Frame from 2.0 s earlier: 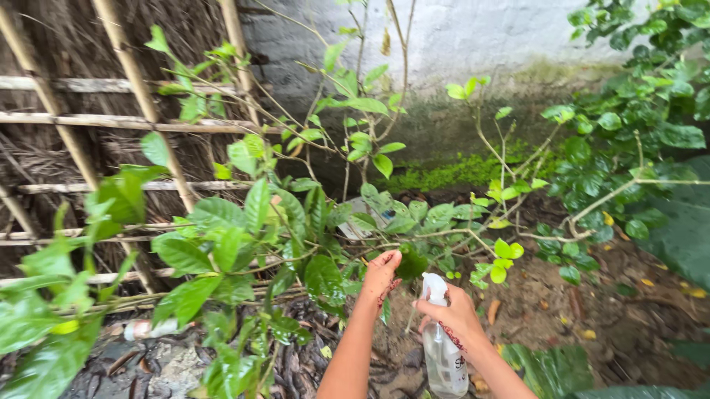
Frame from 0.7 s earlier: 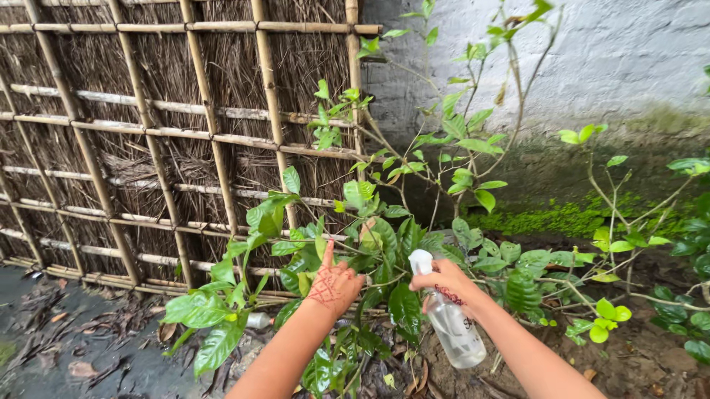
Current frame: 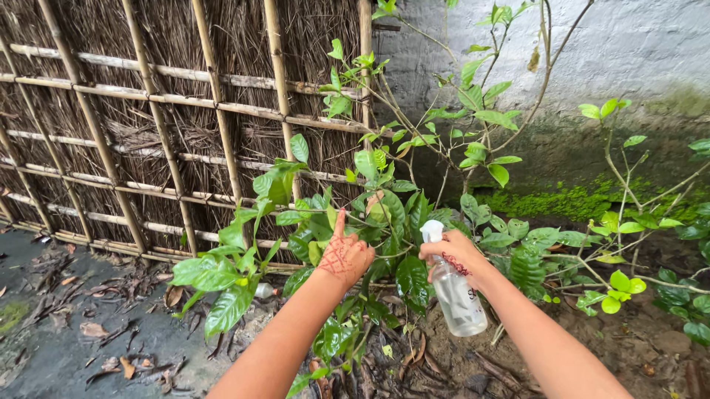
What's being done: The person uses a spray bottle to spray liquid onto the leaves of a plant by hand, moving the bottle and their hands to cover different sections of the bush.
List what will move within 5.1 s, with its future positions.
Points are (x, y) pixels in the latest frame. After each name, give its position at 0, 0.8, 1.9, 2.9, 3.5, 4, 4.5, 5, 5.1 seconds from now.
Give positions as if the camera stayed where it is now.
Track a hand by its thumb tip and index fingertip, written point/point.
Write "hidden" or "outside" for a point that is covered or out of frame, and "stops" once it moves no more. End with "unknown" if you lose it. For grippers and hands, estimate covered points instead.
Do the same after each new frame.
clear spray bottle with white nozzle: (454, 285) (448, 286) (438, 241) (434, 239) (430, 238) (434, 240) (383, 226) (345, 258) (346, 263)
left hand: (360, 256)/(360, 256) (377, 261)/(375, 246) (379, 177)/(377, 164) (392, 181)/(389, 170) (390, 180)/(387, 163) (388, 161)/(381, 151) (332, 127)/(329, 119) (342, 211)/(357, 183) (342, 218)/(355, 184)
right hand: (422, 253)/(424, 253) (420, 251)/(425, 251) (410, 202)/(415, 200) (405, 201)/(412, 203) (403, 195)/(412, 198) (403, 195)/(408, 193) (344, 171)/(355, 165) (301, 211)/(326, 213) (305, 217)/(327, 215)

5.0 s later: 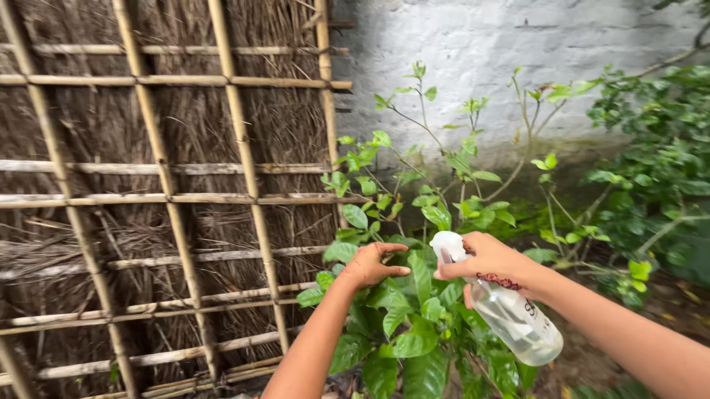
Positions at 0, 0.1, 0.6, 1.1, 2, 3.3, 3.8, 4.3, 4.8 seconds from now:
clear spray bottle with white nozzle: (501, 307) (501, 311) (484, 313) (491, 308) (499, 314) (472, 302) (460, 310) (453, 311) (459, 312)
left hand: (406, 275)/(404, 246) (404, 282)/(402, 247) (393, 260)/(379, 252) (411, 246)/(404, 247) (411, 228)/(410, 231) (394, 275)/(390, 254) (389, 250)/(384, 256) (385, 246)/(383, 252) (388, 243)/(392, 251)
right hand: (438, 277)/(449, 274) (440, 282)/(448, 277) (425, 283)/(435, 280) (441, 277)/(445, 270) (451, 287)/(460, 282) (419, 273)/(431, 271) (405, 280)/(420, 279) (394, 278)/(419, 279) (401, 276)/(431, 277)

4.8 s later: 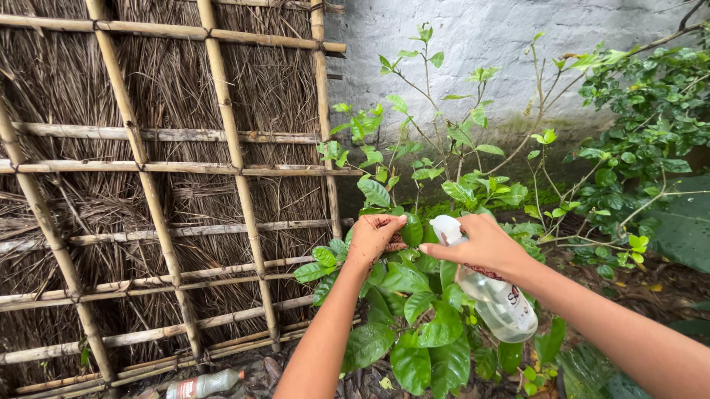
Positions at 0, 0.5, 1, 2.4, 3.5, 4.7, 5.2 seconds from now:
clear spray bottle with white nozzle: (489, 287) (496, 294) (521, 362) outside (498, 393) (400, 308) (394, 305)
left hand: (403, 217)/(406, 224) (390, 222)/(391, 223) (372, 261)/(362, 267) (413, 269)/(414, 272) (409, 265)/(410, 265) (370, 227)/(365, 222) (385, 228)/(386, 230)
right hand: (428, 251)/(455, 252) (436, 251)/(460, 259) (447, 308)/(466, 305) (441, 336)/(462, 345) (449, 326)/(465, 335) (374, 231)/(389, 262) (374, 233)/(387, 260)

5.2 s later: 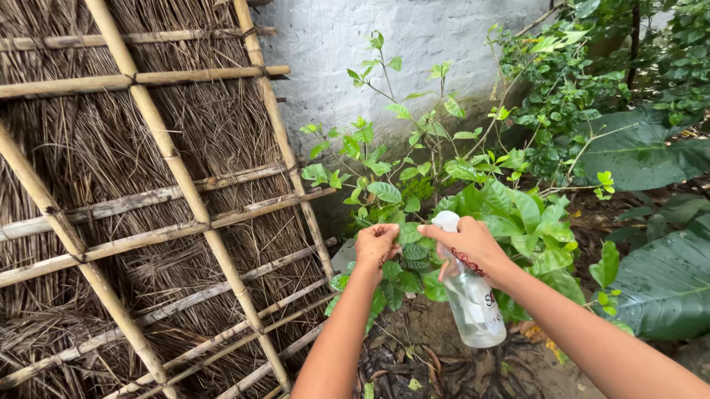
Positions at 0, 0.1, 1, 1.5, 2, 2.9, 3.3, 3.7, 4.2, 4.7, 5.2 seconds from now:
clear spray bottle with white nozzle: (468, 288) (469, 288) (460, 286) (461, 296) (481, 306) (507, 332) (507, 330) (509, 330) (520, 338) (514, 337) (512, 342)
left hand: (396, 227)/(397, 229) (396, 226)/(396, 228) (397, 240)/(396, 222) (396, 240)/(396, 221) (395, 240)/(395, 222) (428, 248)/(422, 246) (422, 249)/(419, 249) (452, 252)/(432, 248) (444, 264)/(425, 241) (442, 264)/(424, 240) (439, 262)/(420, 237)
right hand: (423, 228)/(438, 251) (421, 231)/(438, 251) (415, 230)/(428, 249) (420, 252)/(431, 260) (431, 260)/(452, 271) (454, 264)/(470, 285) (459, 261)/(477, 286) (468, 259)/(476, 278) (471, 268)/(486, 290) (463, 270)/(479, 289) (463, 275)/(476, 292)

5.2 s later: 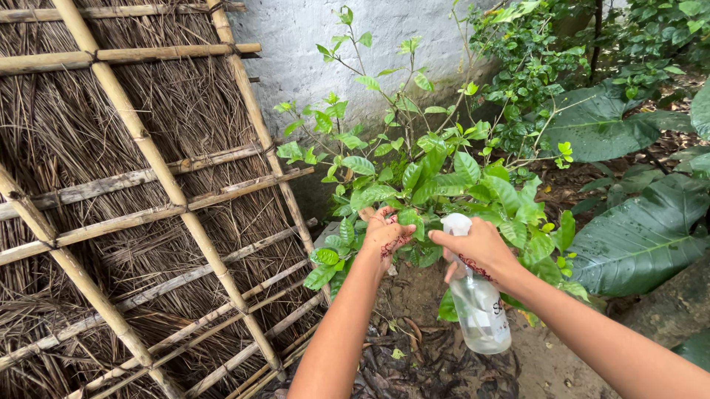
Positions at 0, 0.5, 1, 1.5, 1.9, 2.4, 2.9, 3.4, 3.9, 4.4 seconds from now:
clear spray bottle with white nozzle: (476, 293) (468, 291) (457, 288) (375, 259) (340, 261) (358, 288) (360, 314) (361, 319) (356, 323) (359, 330)
left hand: (413, 229)/(396, 208) (414, 230)/(396, 208) (413, 234)/(395, 215) (348, 220)/(368, 228) (322, 241)/(346, 238) (330, 286)/(347, 292) (320, 298)/(308, 299) (326, 303)/(318, 295) stops
right hand: (432, 235)/(445, 251) (428, 233)/(438, 249) (422, 227)/(428, 238) (348, 199)/(365, 211) (318, 211)/(338, 211) (348, 263)/(355, 253) (340, 291)/(341, 289) (343, 295)/(344, 298) (336, 306)/(334, 305) (339, 311)/(340, 309)

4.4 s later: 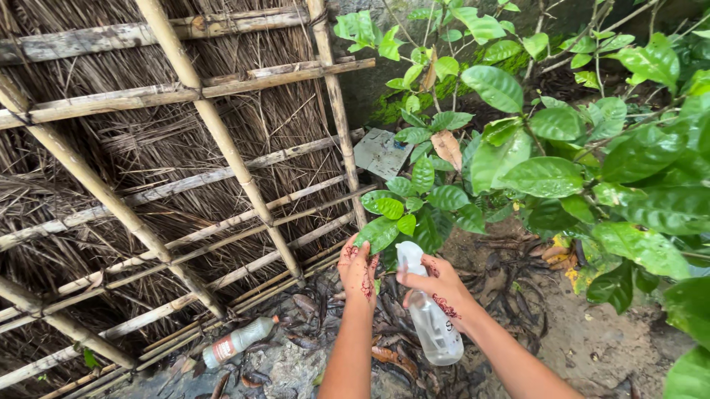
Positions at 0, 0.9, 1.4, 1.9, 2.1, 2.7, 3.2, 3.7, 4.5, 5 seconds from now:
clear spray bottle with white nozzle: (428, 310) (475, 317) (478, 309) (483, 329) (487, 341) (485, 356) (487, 334) (477, 326) (445, 329) (445, 326)
left hand: (366, 243)/(359, 233) (434, 250)/(419, 231) (433, 261)/(422, 237) (434, 264)/(418, 241) (433, 267)/(415, 242) (430, 267)/(415, 242) (426, 266)/(413, 239) (407, 258)/(407, 250) (398, 264)/(390, 255) (394, 268)/(393, 259)
right hand: (403, 279)/(401, 273) (451, 281)/(447, 275) (460, 270)/(457, 264) (460, 291)/(458, 282) (465, 301)/(460, 295) (462, 313)/(459, 308) (461, 292)/(458, 290) (449, 288)/(443, 276) (420, 300)/(420, 289) (418, 295)/(418, 289)

